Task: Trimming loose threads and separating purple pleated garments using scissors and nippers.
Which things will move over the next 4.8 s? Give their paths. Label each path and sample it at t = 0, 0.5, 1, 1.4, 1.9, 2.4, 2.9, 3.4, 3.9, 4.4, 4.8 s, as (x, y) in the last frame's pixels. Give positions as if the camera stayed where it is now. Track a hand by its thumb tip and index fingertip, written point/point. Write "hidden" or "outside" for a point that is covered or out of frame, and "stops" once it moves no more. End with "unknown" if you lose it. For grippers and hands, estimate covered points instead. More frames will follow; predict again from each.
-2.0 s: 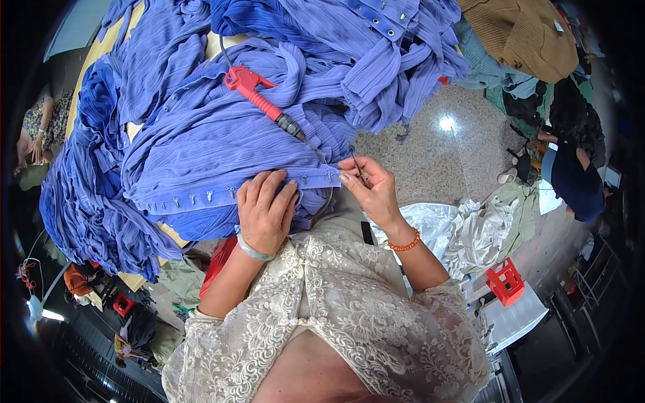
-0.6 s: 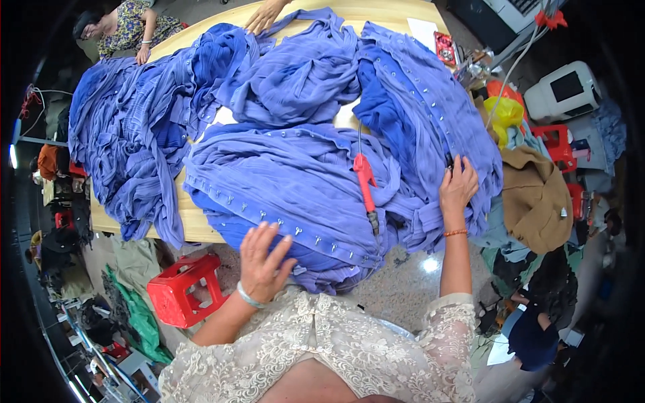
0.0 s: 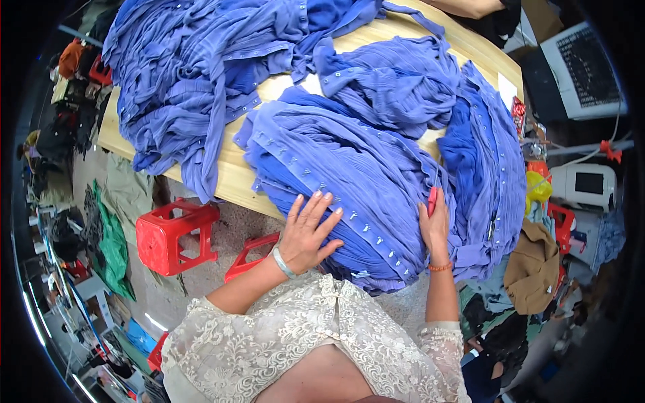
red air blow gun: (433, 201) (412, 254) (306, 181) (349, 226) (391, 283) (401, 286) (406, 303) (409, 322) (410, 325) (483, 282) (500, 217)
left hand: (337, 241)/(339, 209) (316, 173)/(300, 136) (312, 188)/(303, 146) (315, 211)/(321, 170) (344, 252)/(374, 224) (356, 233)/(380, 221) (367, 260)/(390, 243) (373, 277)/(400, 267) (371, 285)/(393, 272) (325, 207)/(340, 195) (268, 186)/(271, 174)
right hand: (421, 203)/(441, 188) (408, 262)/(414, 238) (316, 201)/(327, 184) (347, 244)/(359, 220) (383, 294)/(394, 273) (390, 298)/(399, 278) (400, 315)/(407, 296) (401, 328)/(411, 315) (402, 330)/(410, 319) (469, 271)/(464, 274) (487, 222)/(492, 222)

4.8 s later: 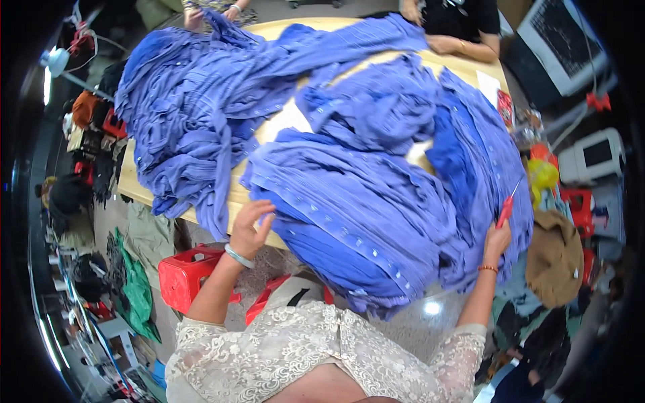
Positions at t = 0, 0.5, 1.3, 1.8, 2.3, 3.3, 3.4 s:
red air blow gun: (505, 212) (480, 211) (356, 187) (382, 219) (393, 238) (367, 254) (367, 254)
small black thread nippers: hidden hidden (276, 159) (276, 166) (250, 158) stops
left hand: (270, 217)/(271, 207) (282, 202)/(287, 189) (270, 169)/(273, 163) (270, 172)/(270, 165) (271, 175)/(274, 156) (249, 148)/(252, 141) (249, 148)/(251, 141)
right hand: (495, 221)/(500, 220) (458, 220)/(458, 231) (339, 199)/(355, 206) (366, 225)/(376, 234) (375, 244)/(379, 251) (351, 263)/(358, 261) (352, 262)/(358, 261)

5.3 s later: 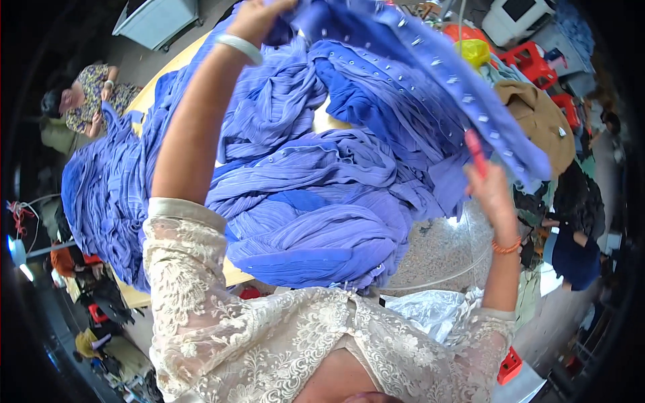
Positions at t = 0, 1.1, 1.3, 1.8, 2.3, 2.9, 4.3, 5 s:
red air blow gun: (476, 153) (423, 265) (414, 267) (382, 187) (431, 141) (318, 178) (346, 209) (451, 255)
purple pleated garment: (418, 65) (416, 85) stops
purple pleated garment: (312, 222) (292, 229) (293, 225) (302, 228) (304, 236) (299, 231) (281, 233) (304, 230)
purple pleated garment: hidden hidden hidden (370, 187) (387, 172) (399, 167) stops
left hand: (281, 2)/(286, 4) (232, 270)/(237, 255) (238, 275)/(239, 252) (258, 179)/(252, 165) (242, 186)/(245, 171) (215, 211)/(216, 196) (151, 204)/(150, 197) (200, 241)/(208, 227)
right hand: (468, 169)/(472, 179) (413, 281)/(412, 257) (396, 282)/(404, 261) (373, 220)/(387, 200) (412, 166)/(424, 151) (315, 209)/(332, 193) (351, 226)/(356, 221) (436, 257)/(440, 255)

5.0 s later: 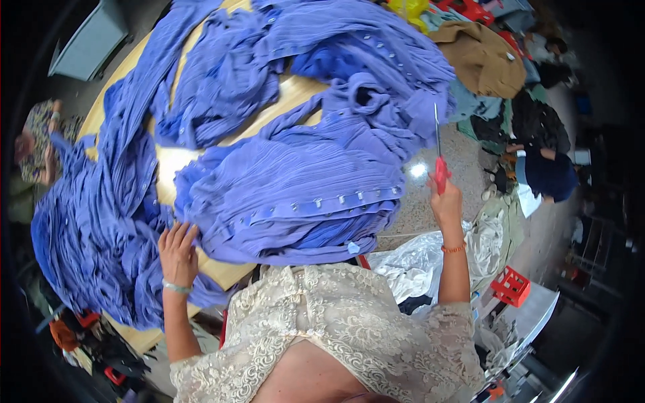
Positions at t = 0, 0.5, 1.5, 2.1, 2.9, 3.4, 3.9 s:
red air blow gun: (440, 174) (384, 127) (487, 81) (396, 85) (413, 131) (455, 148) hidden
purple pleated garment: (368, 106) (365, 103) (458, 94) (368, 82) (373, 120) (367, 85) (432, 50)
left hand: (188, 249)/(191, 230) (225, 201)/(232, 180) (420, 126)/(427, 74) (335, 74)/(351, 77) (344, 104)/(339, 104) (281, 47)/(285, 39) (430, 13)/outside
right hand: (428, 181)/(430, 178) (377, 144)/(389, 131) (461, 92)/(455, 84) (377, 112)/(382, 87) (397, 153)/(399, 142) (433, 156)/(439, 158) (381, 129)/(397, 98)

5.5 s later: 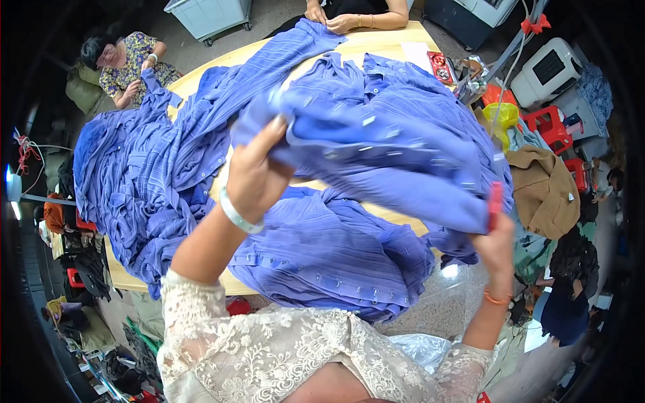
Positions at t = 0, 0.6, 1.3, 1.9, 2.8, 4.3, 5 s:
red air blow gun: (495, 207) (427, 210) (483, 277) (401, 294) (404, 303) (411, 279) (408, 318)
purple pleated garment: (383, 161) (325, 242) (285, 245) (293, 245) (293, 245) (320, 222) (336, 222)
left hand: (280, 119)/(289, 96) (250, 186)/(245, 167) (336, 307)/(335, 272) (332, 287)/(312, 257) (339, 274)/(322, 242) (304, 276)/(290, 253) (355, 291)/(363, 265)
right hand: (464, 224)/(472, 213) (417, 218)/(421, 226) (468, 277)/(474, 266) (408, 303)/(404, 292) (411, 318)/(409, 300) (410, 283)/(410, 265) (412, 329)/(415, 316)

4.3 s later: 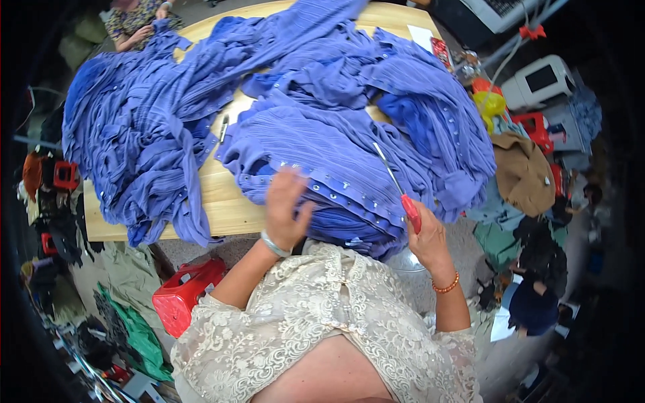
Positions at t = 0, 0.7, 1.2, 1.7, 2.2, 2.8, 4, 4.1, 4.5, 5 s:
red air blow gun: (411, 213) (406, 254) (416, 269) (424, 286) (424, 281) (435, 276) (417, 213) (418, 217) (415, 230) (412, 203)
left hand: (311, 203)/(304, 174) (354, 229)/(363, 201) (361, 227)/(378, 203) (377, 245)/(397, 226) (374, 254)/(389, 234) (397, 234)/(398, 231) (232, 161)/(241, 149) (229, 158)/(238, 147) (220, 146)/(223, 143) (296, 153)/(298, 145)
right hand: (409, 217)/(411, 199) (410, 265)/(412, 253) (417, 277)/(417, 267) (425, 297)/(428, 288) (421, 292)/(427, 287) (433, 285)/(436, 283) (402, 228)/(412, 206) (402, 229)/(412, 208) (403, 234)/(409, 223) (388, 205)/(390, 214)

